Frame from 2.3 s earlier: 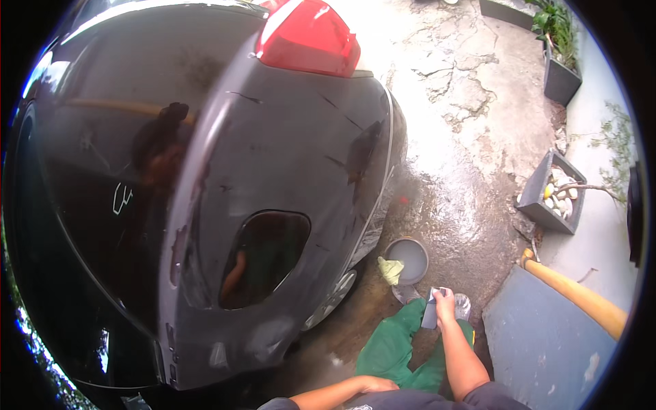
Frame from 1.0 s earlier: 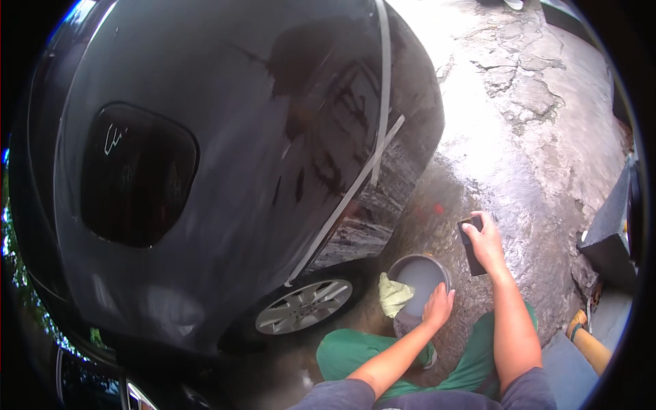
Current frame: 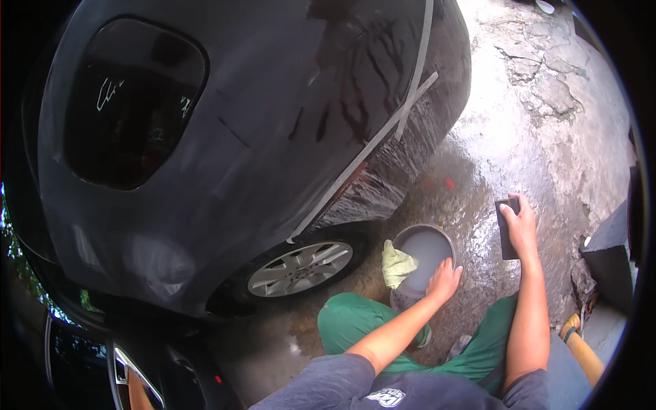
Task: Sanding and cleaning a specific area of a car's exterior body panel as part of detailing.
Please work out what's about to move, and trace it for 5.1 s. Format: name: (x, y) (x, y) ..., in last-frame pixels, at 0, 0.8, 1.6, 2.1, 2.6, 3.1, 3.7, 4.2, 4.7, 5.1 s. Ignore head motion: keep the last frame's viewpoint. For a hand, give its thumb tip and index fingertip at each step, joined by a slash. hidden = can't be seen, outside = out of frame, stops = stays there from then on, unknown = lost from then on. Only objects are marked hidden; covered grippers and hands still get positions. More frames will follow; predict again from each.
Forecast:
black sanding block: (507, 229) (484, 235) hidden hidden (454, 269) (460, 275) (458, 271) (451, 277) (451, 275) (444, 280)
folded piece of sandpaper: hidden hidden hidden hidden hidden (445, 264) (441, 261) (436, 260) (436, 254) (429, 262)
left hand: (460, 267)/(450, 262) (458, 268)/(449, 264) (464, 288)/(459, 272) (440, 306)/(439, 303) (432, 274)/(431, 271) (448, 263)/(445, 260) (449, 261)/(446, 255) (441, 260)/(441, 255) (428, 256)/(428, 251) (426, 263)/(428, 260)
right hand: (505, 207)/(510, 198) (479, 216)/(486, 203) (417, 250)/(418, 249) (427, 264)/(427, 254) (443, 256)/(445, 250) (447, 261)/(454, 246) (450, 255)/(453, 248) (442, 259)/(443, 257) (443, 256)/(444, 257) (438, 260)/(434, 267)

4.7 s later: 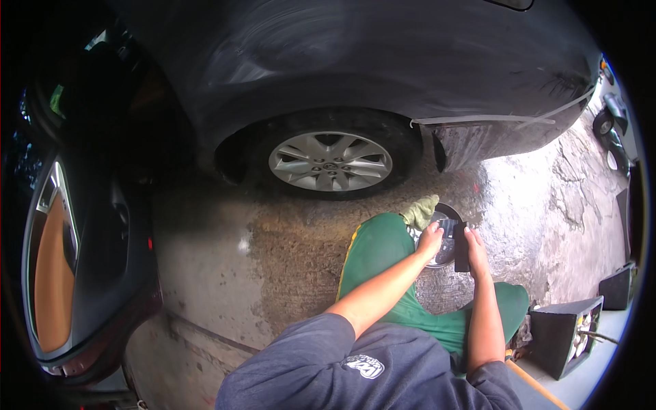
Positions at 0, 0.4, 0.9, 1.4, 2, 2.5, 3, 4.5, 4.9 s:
folded piece of sandpaper: (446, 228) (443, 228) (445, 222) (452, 218) (436, 213) (448, 213) (453, 219) (449, 223) (456, 226)
left hand: (441, 225)/(439, 221) (441, 228)/(442, 227) (437, 221)/(436, 214) (438, 218)/(440, 217) (425, 209)/(430, 209) (440, 216)/(438, 214) (449, 220)/(442, 218) (446, 215)/(446, 215) (443, 236)/(465, 217)
right hand: (468, 228)/(462, 231) (465, 228)/(456, 232) (473, 223)/(462, 226) (465, 229)/(459, 226) (473, 220)/(460, 218) (456, 219)/(453, 221) (460, 224)/(456, 221) (455, 226)/(460, 231) (462, 221)/(463, 231)

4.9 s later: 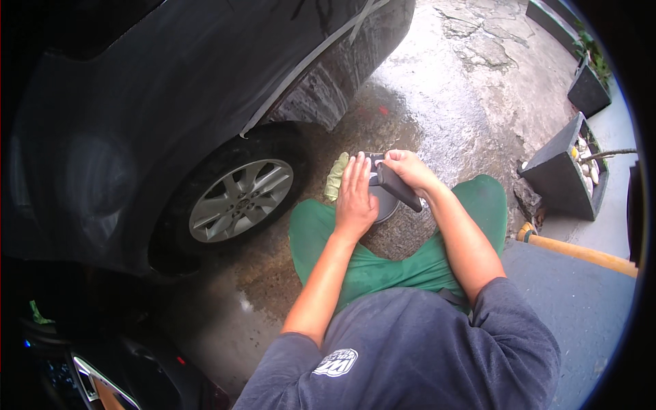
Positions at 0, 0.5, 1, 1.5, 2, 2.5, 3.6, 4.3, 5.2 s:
black sanding block: (398, 188) (396, 187) (390, 178) (378, 172) (378, 161) (380, 155) hidden (391, 160) (380, 136)
folded piece of sandpaper: (373, 172) (361, 172) (357, 175) (357, 173) (366, 169) (368, 154) hidden hidden hidden
left hand: (367, 190)/(370, 160) (353, 170)/(364, 170) (341, 168)/(353, 168) (345, 164)/(357, 164) (365, 167)/(363, 153) (373, 161)/(372, 153) (352, 190)/(348, 178) (367, 201)/(365, 202) (361, 205)/(358, 204)
right hand: (377, 162)/(385, 169) (376, 162)/(378, 164) (384, 149)/(376, 157) (372, 169)/(381, 150) (379, 165)/(380, 144) (381, 159)/(387, 141) (361, 186)/(364, 179) (386, 160)/(392, 151) (379, 120)/(385, 119)

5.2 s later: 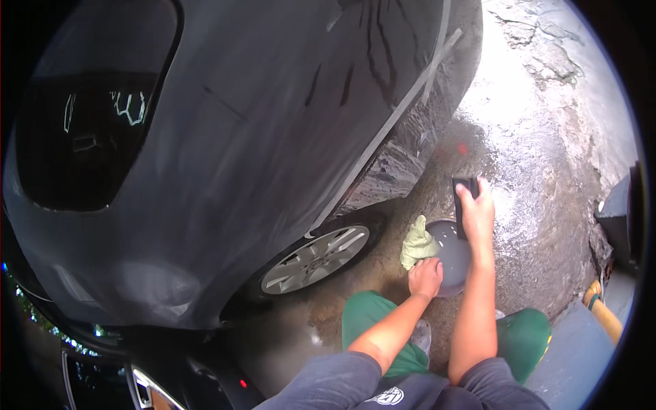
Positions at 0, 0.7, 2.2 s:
black sanding block: (464, 205) (450, 175) (374, 199)
folded piece of sandpaper: hidden (440, 143) (356, 187)
right hand: (463, 186)/(469, 182) (446, 165)/(460, 148) (350, 204)/(363, 185)

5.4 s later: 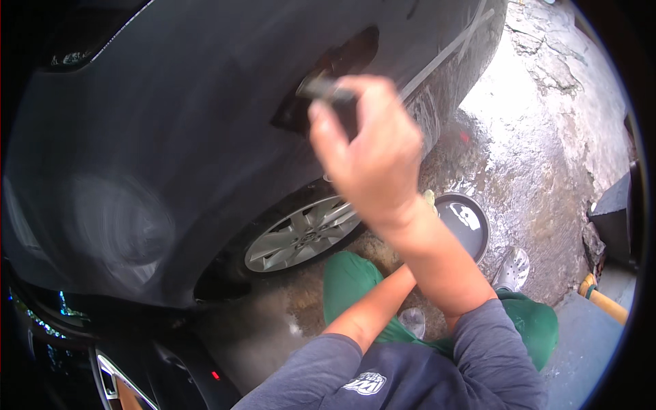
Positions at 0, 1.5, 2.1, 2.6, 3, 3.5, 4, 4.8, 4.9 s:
black sanding block: (341, 106) (338, 149) (288, 201) (309, 169) (380, 197) (358, 179) (320, 148) (283, 161) (315, 119)
folded piece of sandpaper: (315, 88) (316, 155) (282, 203) (297, 176) (293, 164) (288, 148) (282, 131) (258, 148) (284, 103)
right hand: (323, 114)/(344, 86) (335, 172)/(341, 60) (310, 211)/(294, 113) (328, 184)/(319, 89) (387, 203)/(385, 179) (450, 224)/(450, 218) (308, 150)/(314, 112) (283, 145)/(283, 120) (300, 121)/(307, 93)

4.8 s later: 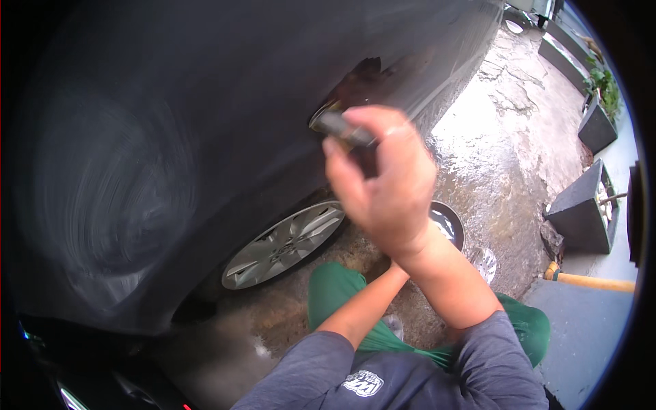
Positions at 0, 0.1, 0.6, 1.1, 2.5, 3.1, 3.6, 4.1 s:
black sanding block: (354, 138) (391, 104) (355, 126) (353, 128) (407, 88) (405, 91) (404, 84) (448, 148)
folded piece of sandpaper: (325, 121) (360, 82) (327, 111) (327, 109) (373, 64) (373, 67) (373, 58) (429, 125)
right hand: (351, 123)/(371, 95) (371, 104)/(392, 79) (354, 113)/(376, 83) (343, 116)/(371, 85) (367, 95)/(398, 70) (363, 96)/(395, 72) (366, 90)/(399, 66) (434, 143)/(452, 125)

